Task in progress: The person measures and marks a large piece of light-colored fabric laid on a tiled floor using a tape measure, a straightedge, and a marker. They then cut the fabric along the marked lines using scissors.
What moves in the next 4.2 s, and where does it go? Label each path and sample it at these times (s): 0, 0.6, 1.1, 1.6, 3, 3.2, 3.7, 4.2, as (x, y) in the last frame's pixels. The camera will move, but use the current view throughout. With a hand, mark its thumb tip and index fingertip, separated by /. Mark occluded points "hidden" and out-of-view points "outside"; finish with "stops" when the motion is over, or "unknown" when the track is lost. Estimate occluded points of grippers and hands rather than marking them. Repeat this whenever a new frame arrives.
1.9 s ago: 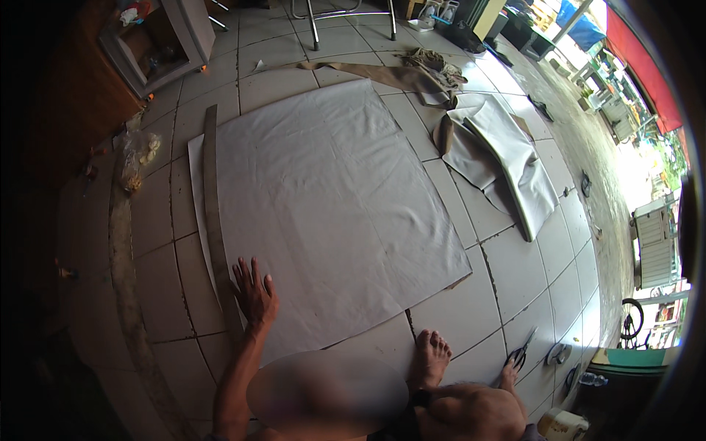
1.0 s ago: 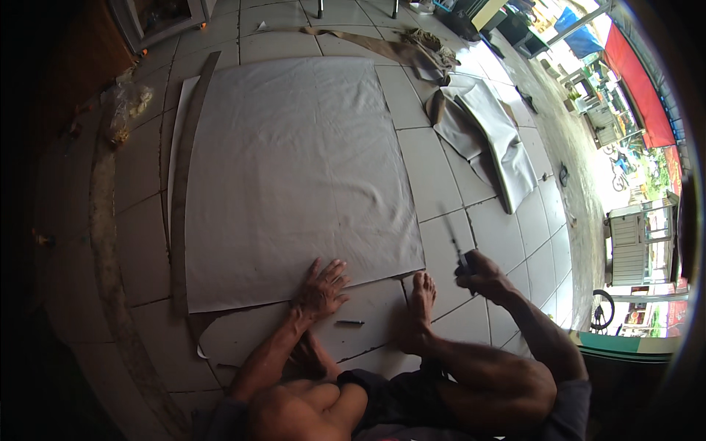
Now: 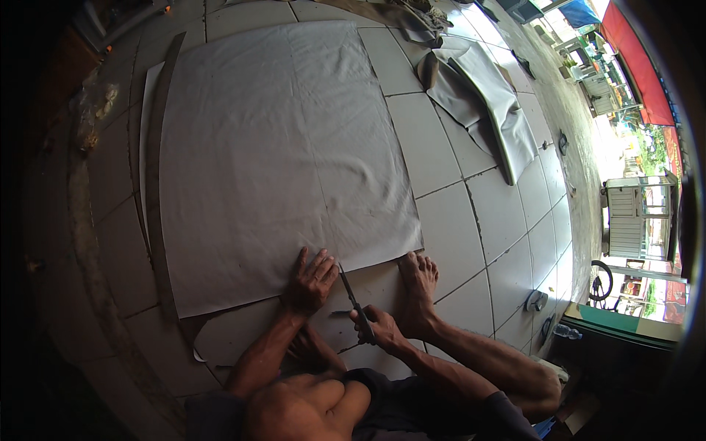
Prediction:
black-handled scissors: (357, 308) (358, 306) (356, 300) (353, 284) (344, 249) (344, 248) (341, 233) (337, 225)
right hand: (352, 311)/(358, 321) (353, 314)/(356, 322) (352, 306)/(355, 314) (349, 295)/(353, 304) (342, 259)/(344, 271) (341, 254)/(342, 266) (336, 239)/(340, 254) (333, 227)/(337, 243)

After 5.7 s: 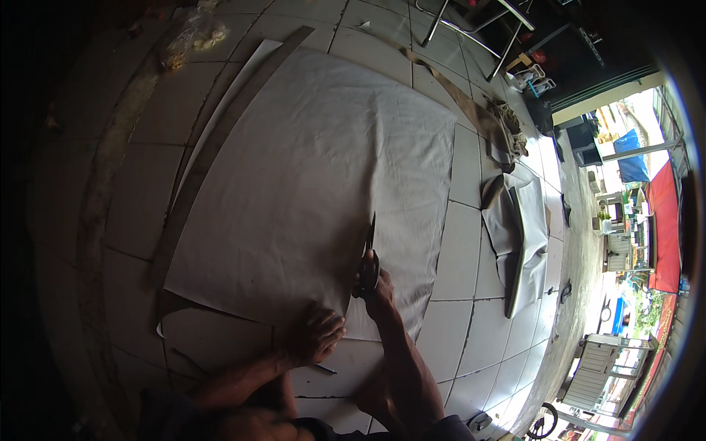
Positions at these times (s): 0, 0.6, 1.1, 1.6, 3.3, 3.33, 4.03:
black-handled scissors: (368, 251) (370, 243) (374, 231) (373, 225) (383, 179) (382, 179) (387, 163)
right hand: (371, 254)/(360, 272) (372, 243)/(361, 261) (370, 237)/(365, 251) (370, 218)/(362, 242) (380, 172)/(373, 200) (380, 171)/(373, 199) (386, 151)/(381, 179)

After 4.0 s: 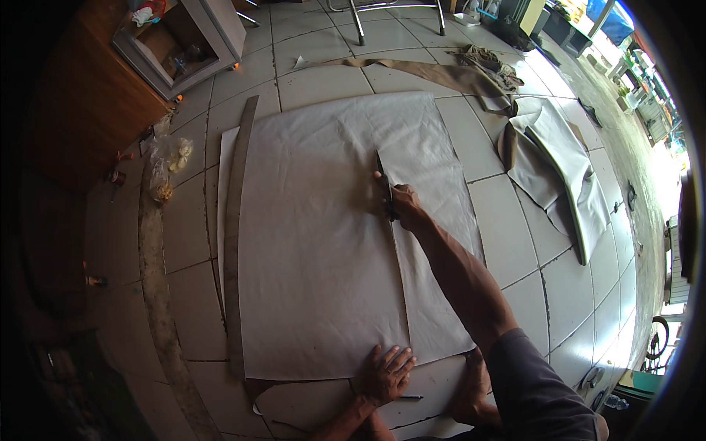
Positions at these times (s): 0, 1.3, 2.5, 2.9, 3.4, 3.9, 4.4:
black-handled scissors: (386, 184) (380, 156) (374, 139) (372, 133) (370, 124) (368, 117) (366, 113)
right hand: (377, 174)/(389, 202) (370, 147)/(380, 171) (363, 128)/(376, 153) (361, 121)/(374, 146) (360, 114)/(373, 140) (357, 106)/(370, 131) (355, 104)/(369, 126)

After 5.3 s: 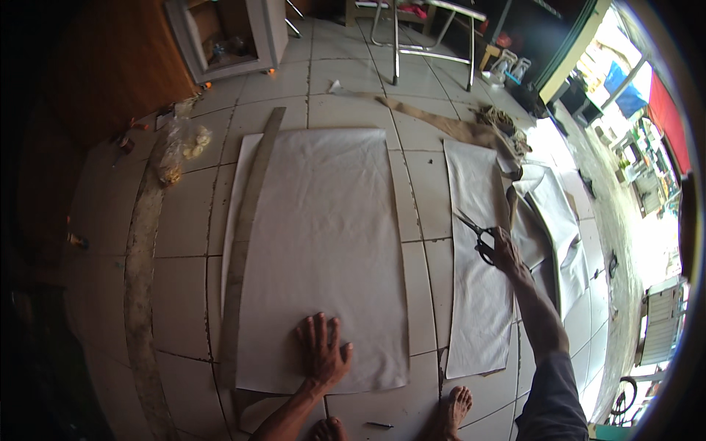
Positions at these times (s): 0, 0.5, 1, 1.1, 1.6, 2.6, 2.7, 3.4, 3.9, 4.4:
black-handled scissors: (479, 234) (392, 421) (375, 416) (374, 416) (376, 415) (372, 404) (372, 404) (370, 391) (368, 379) (368, 373)
left hand: (349, 346)/(336, 321) (347, 372)/(339, 352) (359, 390)/(358, 385) stops
right hand: (476, 248)/(488, 233) (389, 425)/(397, 429) (369, 421)/(376, 426) (367, 421)/(373, 427) (369, 420)/(373, 426) (364, 411)/(371, 417) (365, 409)/(371, 417) (364, 397)/(371, 405) (363, 387)/(367, 395) (362, 379)/(367, 387)

